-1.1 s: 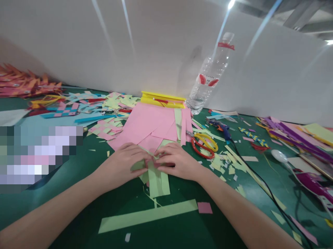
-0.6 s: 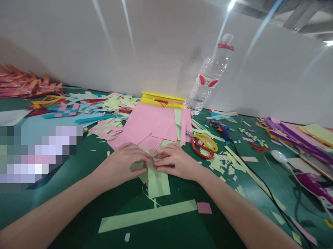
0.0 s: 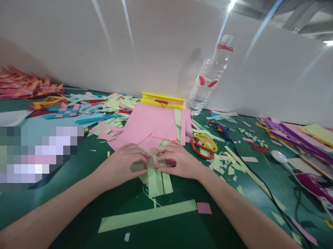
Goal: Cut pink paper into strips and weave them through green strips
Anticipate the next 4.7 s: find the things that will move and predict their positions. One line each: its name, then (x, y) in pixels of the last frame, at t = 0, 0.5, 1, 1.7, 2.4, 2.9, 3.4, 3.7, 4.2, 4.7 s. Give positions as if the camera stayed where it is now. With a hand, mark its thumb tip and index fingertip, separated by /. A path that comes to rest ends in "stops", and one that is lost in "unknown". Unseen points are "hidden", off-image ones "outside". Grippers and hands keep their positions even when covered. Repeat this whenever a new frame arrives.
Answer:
left hand: (147, 169)/(147, 167) (147, 167)/(147, 168) (147, 169)/(146, 170) (146, 169)/(147, 170) (147, 169)/(146, 169) (147, 171)/(146, 170) (147, 170)/(150, 164) (151, 170)/(157, 161) (152, 170)/(164, 162) (151, 170)/(162, 166)
right hand: (157, 171)/(157, 166) (159, 172)/(157, 164) (172, 173)/(160, 157) (173, 164)/(164, 158) (174, 162)/(173, 165) (173, 161)/(172, 165) (177, 151)/(172, 157) (171, 177)/(164, 158) (172, 173)/(172, 170) (171, 174)/(171, 168)

